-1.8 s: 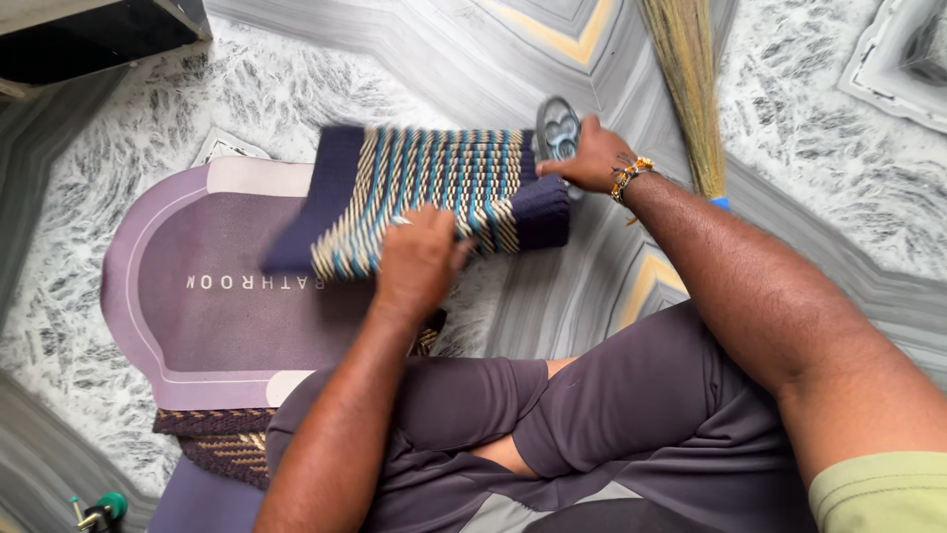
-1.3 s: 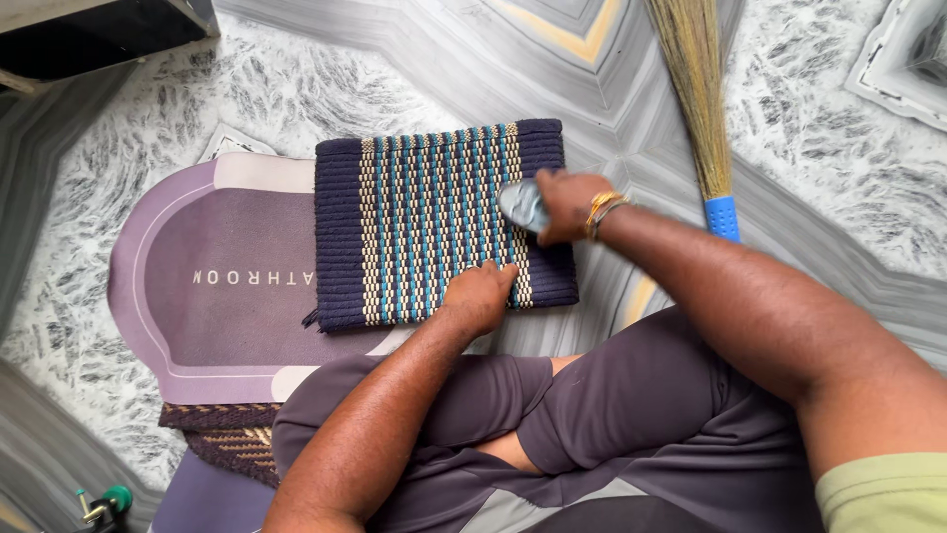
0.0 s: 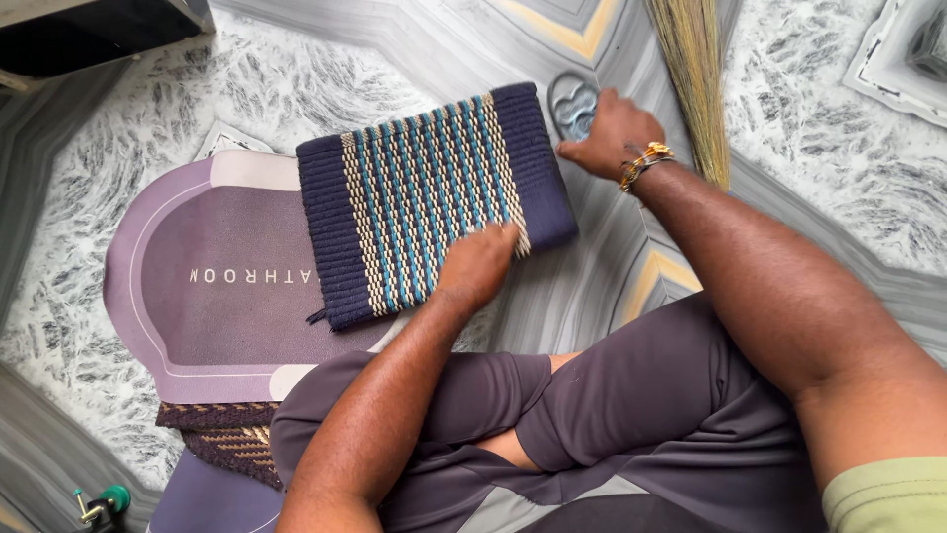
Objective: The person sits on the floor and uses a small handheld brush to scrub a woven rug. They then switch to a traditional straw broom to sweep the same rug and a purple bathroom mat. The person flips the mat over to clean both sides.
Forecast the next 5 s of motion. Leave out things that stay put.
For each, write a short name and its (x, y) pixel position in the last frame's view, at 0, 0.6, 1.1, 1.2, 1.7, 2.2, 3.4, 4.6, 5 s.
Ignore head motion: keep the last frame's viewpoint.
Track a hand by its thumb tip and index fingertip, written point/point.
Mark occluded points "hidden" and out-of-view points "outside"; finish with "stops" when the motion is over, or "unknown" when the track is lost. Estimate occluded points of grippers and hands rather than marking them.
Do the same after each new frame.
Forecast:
oval grey-blue scrub brush: (582, 116) (622, 133) (600, 172) (602, 172) (604, 171) (590, 148) (505, 199) (602, 140) (614, 74)
left hand: (500, 248)/(505, 240) (499, 286)/(500, 254) (514, 295)/(497, 253) stops
right hand: (560, 152)/(608, 107) (599, 169)/(643, 117) (605, 220)/(623, 163) (604, 215)/(628, 157) (605, 213)/(624, 156) (587, 187)/(613, 131) (525, 228)/(510, 168) (603, 181)/(625, 127) (596, 120)/(644, 51)

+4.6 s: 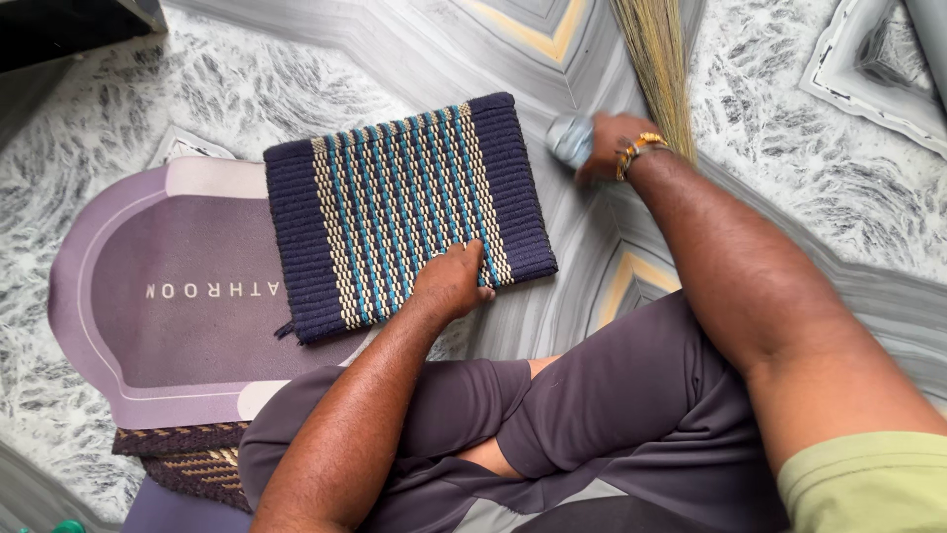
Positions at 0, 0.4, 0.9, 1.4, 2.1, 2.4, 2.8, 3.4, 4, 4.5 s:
oval grey-blue scrub brush: (580, 145) (591, 81) (587, 112) (558, 126) (539, 146) (537, 154) (537, 114) (552, 119) (540, 147) (516, 238)
left hand: (493, 297)/(474, 255) (495, 299)/(476, 256) (496, 297)/(478, 252) (497, 298)/(480, 260) (497, 295)/(482, 255) (495, 296)/(480, 255) (495, 296)/(478, 255) (496, 294)/(479, 256) (492, 294)/(475, 265) (492, 307)/(479, 276)
right hand: (582, 186)/(601, 133) (574, 125)/(620, 59) (571, 149)/(613, 80) (557, 162)/(572, 94) (541, 186)/(544, 115) (532, 186)/(546, 130) (524, 144)/(553, 96) (542, 154)/(566, 94) (537, 178)/(547, 128) (547, 159)/(551, 154)

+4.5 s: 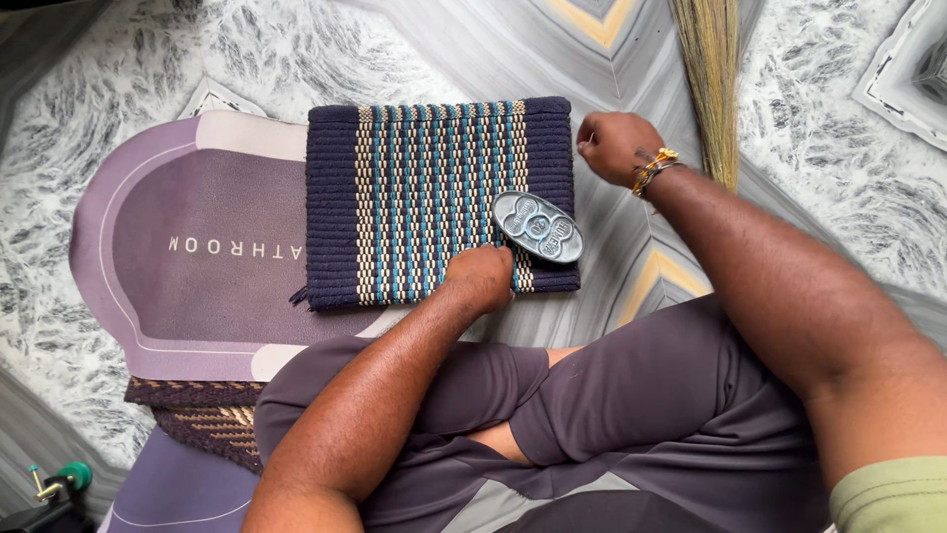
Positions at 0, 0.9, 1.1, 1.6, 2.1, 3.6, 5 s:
navy striped woven rug: (441, 203) (440, 205) (440, 206) (443, 207) (442, 207) (437, 208) (507, 234)
left hand: (507, 297)/(496, 265) (515, 303)/(496, 266) (514, 304)/(496, 269) (516, 304)/(497, 268) (515, 304)/(496, 269) (491, 284)/(495, 261) (424, 181)/(417, 172)
right hand: (576, 153)/(580, 148) (569, 150)/(577, 150) (618, 110)/(612, 103) (568, 163)/(568, 160) (577, 136)/(579, 139) (519, 255)/(506, 181) (541, 236)/(520, 180)

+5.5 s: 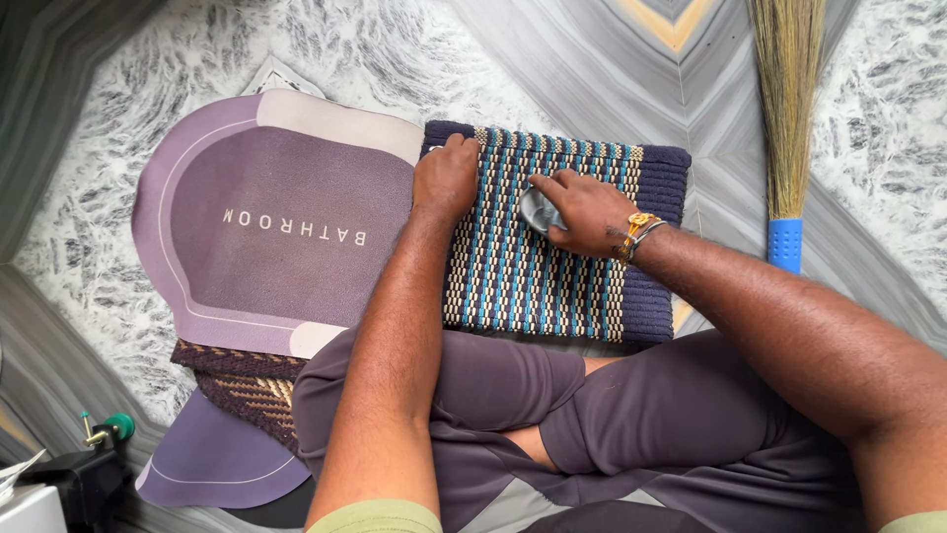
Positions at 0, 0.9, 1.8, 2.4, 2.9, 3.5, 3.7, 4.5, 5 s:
left hand: (465, 165)/(466, 160) (463, 164)/(455, 165) (415, 179)/(411, 183) (416, 179)/(411, 183) (430, 157)/(427, 152) (417, 127)/(417, 132) (439, 140)/(435, 139) (413, 128)/(411, 128) (435, 141)/(430, 145)
right hand: (551, 236)/(534, 175) (545, 235)/(534, 179) (547, 253)/(530, 181) stops

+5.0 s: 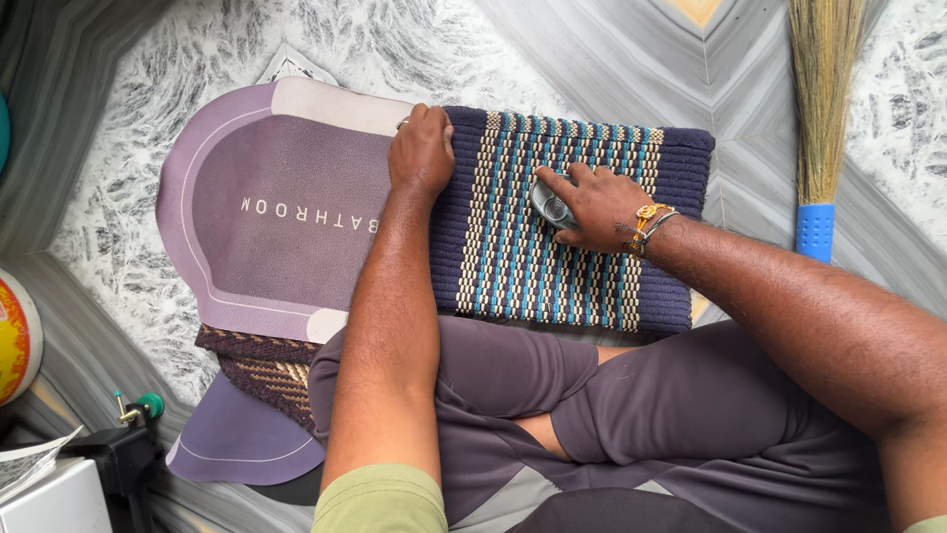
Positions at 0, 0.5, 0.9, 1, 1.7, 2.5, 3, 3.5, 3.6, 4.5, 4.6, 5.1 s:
navy striped woven rug: (559, 219) (563, 219) (561, 218) (562, 218) (556, 218) (544, 221) (545, 193) (544, 71) (520, 88) (476, 168) (483, 167) (482, 149)
oval grey-blue scrub brush: (558, 207) (560, 207) (558, 206) (559, 206) (554, 200) (557, 203) (586, 133) outside outside (653, 117) (634, 174) (636, 181)
left hand: (448, 128)/(443, 131) (448, 131)/(441, 127) (435, 118)/(435, 123) (428, 111)/(425, 117) (636, 79)/outside (518, 308)/(525, 257) (522, 236)/(533, 215) (470, 122)/(469, 108) (472, 96)/(468, 82) (400, 161)/(395, 156) (402, 171)/(396, 166) (401, 164)/(408, 159)
right hand: (562, 241)/(540, 167) (564, 239)/(541, 166) (562, 240)/(540, 166) (564, 239)/(542, 165) (552, 235)/(532, 172) (564, 237)/(540, 158) (568, 168)/(581, 73) outside outside (636, 150)/(668, 87) (617, 199)/(644, 132) (727, 135)/(800, 83)

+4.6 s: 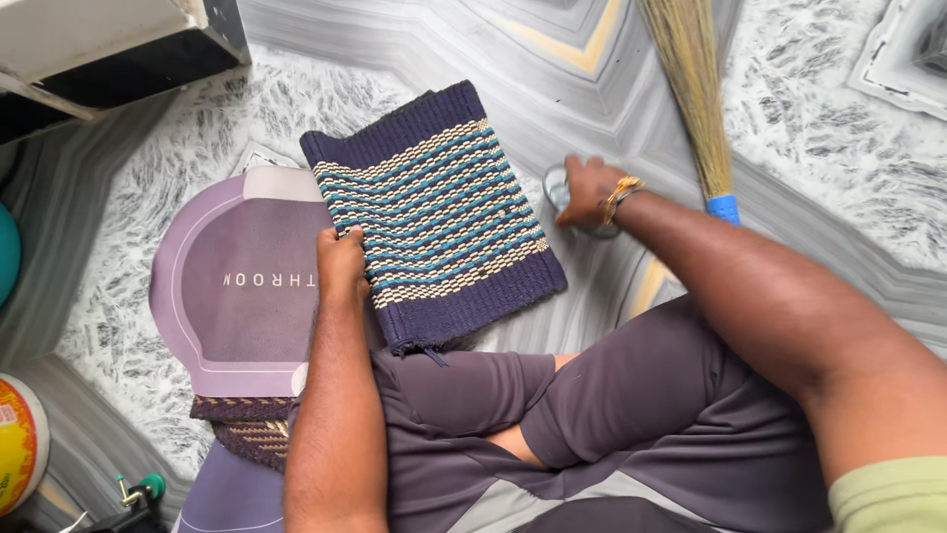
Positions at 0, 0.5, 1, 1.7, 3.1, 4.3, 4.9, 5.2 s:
navy striped woven rug: (435, 213) (433, 197) (439, 203) (430, 197) (460, 202) (478, 197) (483, 194) (488, 204)
oval grey-blue scrub brush: (571, 198) (727, 147) stops
straw broom with blue handle: (706, 127) (706, 127) (681, 94) (654, 43) (566, 149) (657, 102) (601, 118) (587, 128)
left hand: (358, 228)/(353, 225) (358, 222)/(364, 216) (365, 225)/(364, 220) (537, 221)/(514, 156) (389, 230)/(375, 227) (411, 234)/(413, 233) (405, 219)/(363, 207) (395, 212)/(380, 212)
right hand: (560, 223)/(573, 160) (649, 151)/(701, 99) (702, 153)/(718, 146) (700, 112)/(729, 110) (668, 223)/(693, 214) (712, 210)/(734, 215) (680, 205)/(709, 209) (673, 194)/(701, 201)

